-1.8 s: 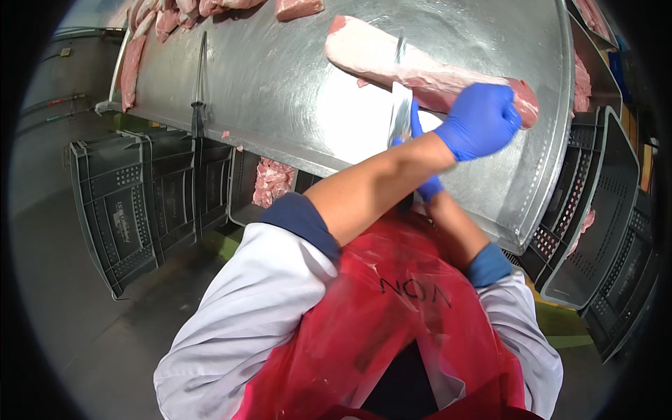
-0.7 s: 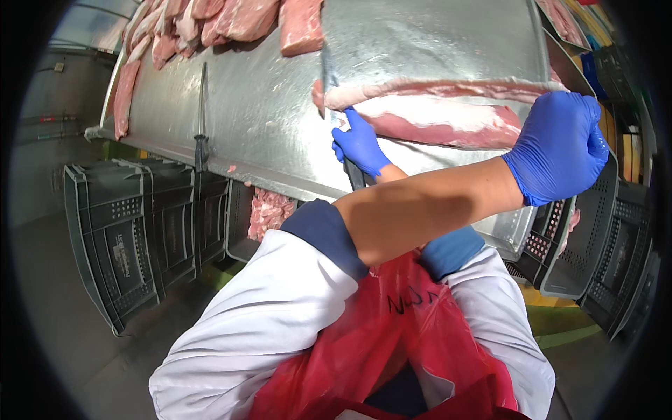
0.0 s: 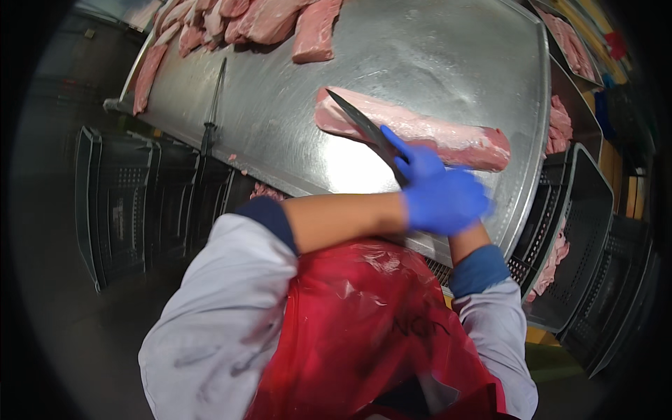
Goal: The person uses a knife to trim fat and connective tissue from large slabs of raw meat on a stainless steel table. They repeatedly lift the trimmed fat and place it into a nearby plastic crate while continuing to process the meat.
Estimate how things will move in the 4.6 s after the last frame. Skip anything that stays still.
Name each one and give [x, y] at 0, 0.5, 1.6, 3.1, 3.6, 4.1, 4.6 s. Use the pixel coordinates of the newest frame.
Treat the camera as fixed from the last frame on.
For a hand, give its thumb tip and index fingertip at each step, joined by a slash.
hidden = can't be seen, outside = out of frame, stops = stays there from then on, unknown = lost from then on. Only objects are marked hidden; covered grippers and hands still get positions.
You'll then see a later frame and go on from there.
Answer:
black-handled butcher knife: [376, 139] [386, 116] [361, 143] [510, 161] [496, 172] [475, 182] [497, 211]
long pork loin: [415, 131] [404, 127] [394, 127] [414, 135] [421, 137] [422, 138] [429, 144]
left hand: [469, 213]/[472, 207] [357, 134]/[355, 129] [309, 135]/[309, 136] [365, 140]/[360, 110] [405, 149]/[416, 126] [403, 148]/[414, 128] [484, 152]/[478, 134]
right hand: [401, 161]/[388, 128] [397, 135]/[389, 101] [387, 170]/[370, 140] [502, 160]/[526, 152] [491, 173]/[513, 166] [470, 184]/[492, 175] [484, 226]/[507, 208]

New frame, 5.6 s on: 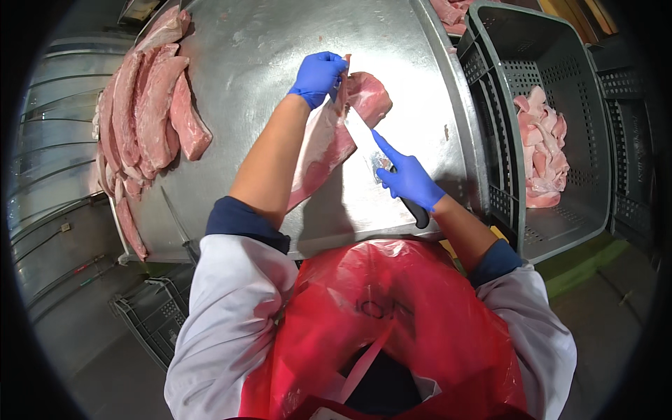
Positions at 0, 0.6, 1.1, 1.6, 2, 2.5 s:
black-handled butcher knife: [376, 157] [351, 145] [354, 171] [318, 148] [301, 160] [319, 201]
long pork loin: [331, 139] [325, 141] [320, 142] [309, 142] [303, 146] [291, 160]
long strip of pork fat: [343, 89] [319, 81] [292, 92] [277, 96] [259, 116] [227, 161]
left hand: [346, 63]/[345, 67] [305, 47]/[307, 47] [257, 55]/[260, 51] [236, 44]/[240, 39] [199, 49]/[195, 47] [138, 95]/[133, 92]
right hand: [381, 168]/[373, 129] [349, 155]/[341, 117] [368, 184]/[351, 150] [324, 158]/[311, 127] [319, 177]/[304, 146] [328, 207]/[310, 176]

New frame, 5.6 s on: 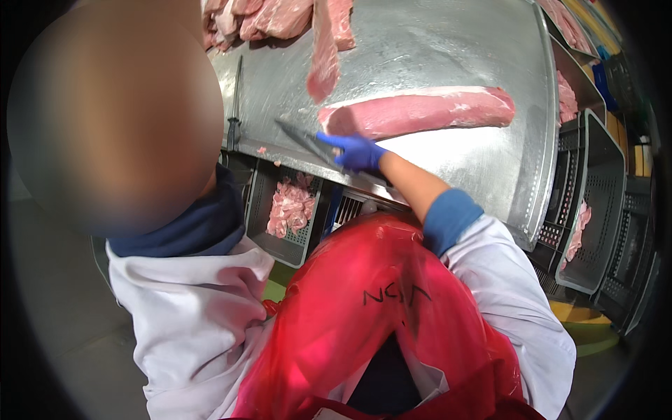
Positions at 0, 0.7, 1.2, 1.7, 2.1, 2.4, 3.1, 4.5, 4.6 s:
black-handled butcher knife: [323, 151] [466, 158] [486, 111] [495, 116] [476, 146] [505, 125] [472, 100] [420, 117] [419, 128]
long pork loin: [418, 113] [418, 113] [417, 113] [428, 131] [427, 138] [434, 140] [418, 126] [411, 127] [408, 127]
long strip of pork fat: hidden [644, 228] [583, 218] hidden hidden hidden hidden hidden hidden
long strip of pork fat: hidden hidden hidden hidden hidden hidden [462, 90] [417, 73] [411, 72]
right hand: [344, 156]/[325, 132] [463, 179]/[468, 145] [480, 124]/[495, 103] [491, 120]/[499, 97] [474, 156]/[488, 131] [499, 134]/[517, 117] [470, 105]/[479, 87] [424, 130]/[425, 102] [423, 135]/[424, 106]

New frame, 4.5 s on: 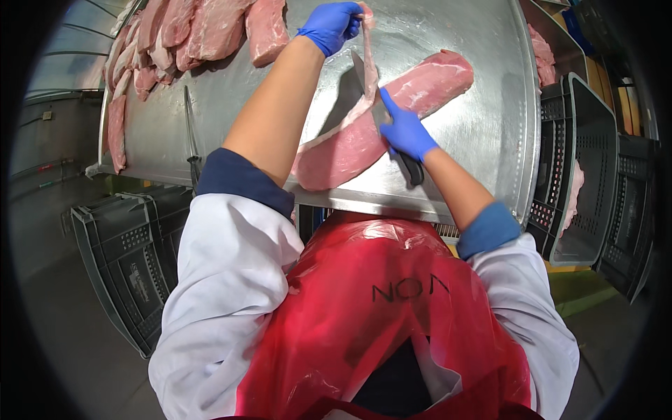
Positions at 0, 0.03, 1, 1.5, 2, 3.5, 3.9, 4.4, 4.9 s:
black-handled butcher knife: [381, 118] [382, 130] [328, 137] [322, 173] [351, 164] [485, 168] [501, 185] [514, 192] [456, 63]
long strip of pork fat: [369, 68] [362, 69] [295, 76] [169, 106] hidden [469, 119] [624, 164] [574, 180] hidden
small lean meat offcut: hidden hidden hidden hidden hidden [522, 133] [522, 133] [430, 162] [271, 217]
left hand: [348, 8]/[355, 10] [344, 8]/[351, 10] outside unknown
right hand: [388, 132]/[384, 99] [388, 137]/[383, 104] [339, 154]/[331, 120] [334, 185]/[317, 147] [378, 181]/[365, 143] [494, 186]/[493, 165] [502, 209]/[503, 189] [504, 211]/[500, 210] [452, 66]/[454, 67]

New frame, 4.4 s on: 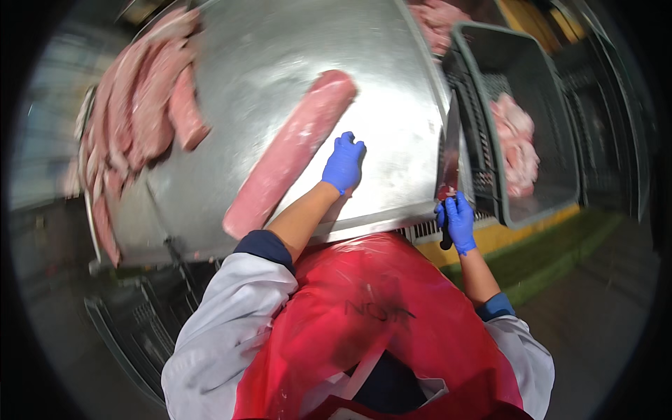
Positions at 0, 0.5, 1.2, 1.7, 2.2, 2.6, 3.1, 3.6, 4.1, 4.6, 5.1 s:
black-handled butcher knife: [449, 173] [343, 78] [358, 82] [348, 83] [334, 101] [330, 100] [319, 161] [300, 180] [259, 218] [298, 142] [327, 198]
long pork loin: [291, 152] [291, 152] [308, 154] [308, 153] [308, 150] [304, 154] [295, 162] [272, 171] stops
small lean meat offcut: [350, 181] [240, 270] hidden hidden hidden hidden hidden hidden hidden hidden hidden
thin pink meat strip: hidden hidden hidden hidden [325, 82] [326, 81] [303, 92] [254, 111] [146, 195] [212, 294] hidden
left hand: [359, 163]/[360, 154] [236, 280]/[235, 270] [318, 101]/[312, 99] [325, 93]/[323, 95] [329, 85]/[317, 93] [327, 84]/[321, 86] [313, 71]/[312, 73] [255, 65]/[257, 67] [79, 172]/[83, 165] [199, 287]/[184, 276] [258, 171]/[240, 162]
right hand: [445, 197]/[442, 197] [340, 82]/[344, 82] [356, 90]/[360, 88] [343, 93]/[356, 74] [333, 112]/[340, 85] [327, 111]/[334, 81] [319, 158]/[320, 127] [305, 189]/[297, 156] [267, 224]/[252, 201] [302, 152]/[289, 122] [347, 213]/[329, 183]

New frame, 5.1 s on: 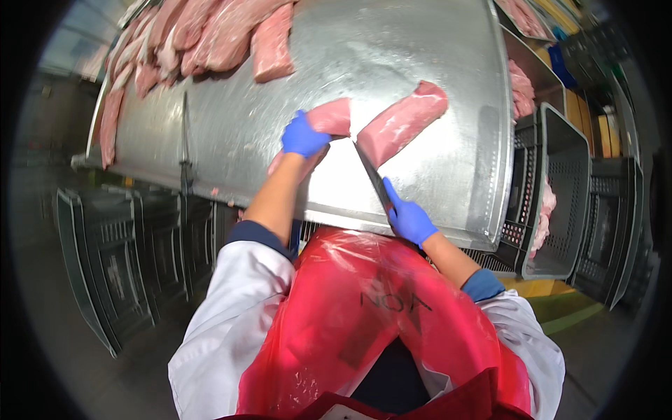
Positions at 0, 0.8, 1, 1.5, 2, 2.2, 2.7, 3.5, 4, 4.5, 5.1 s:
black-handled butcher knife: [381, 191] [454, 176] [446, 165] [450, 164] [448, 162] [448, 163] [471, 112] [446, 114] [421, 102] [412, 126] [384, 180]
long pork loin: [403, 124] [387, 112] [445, 83] hidden hidden hidden hidden hidden hidden hidden hidden
thick fat-capped pork slab: [273, 44] [273, 44] [273, 44] [268, 47] [287, 45] [331, 53] [404, 103] [386, 108] [395, 106] [388, 111] [381, 121]
left hand: [322, 137]/[303, 120] [393, 112]/[379, 98] [461, 67]/[454, 63] [270, 50]/[239, 48] [285, 51]/[295, 56] [337, 70]/[353, 67] [372, 140]/[374, 94] [406, 72]/[399, 47] [414, 77]/[422, 61] [409, 78]/[414, 59] [400, 96]/[404, 71]
right hand: [394, 212]/[390, 178] [446, 197]/[463, 175] [441, 187]/[456, 162] [445, 183]/[458, 158] [445, 181]/[458, 156] [444, 179]/[454, 160] [464, 111]/[468, 108] [441, 119]/[449, 110] [420, 101]/[434, 85] [410, 130]/[424, 108] [382, 195]/[398, 168]

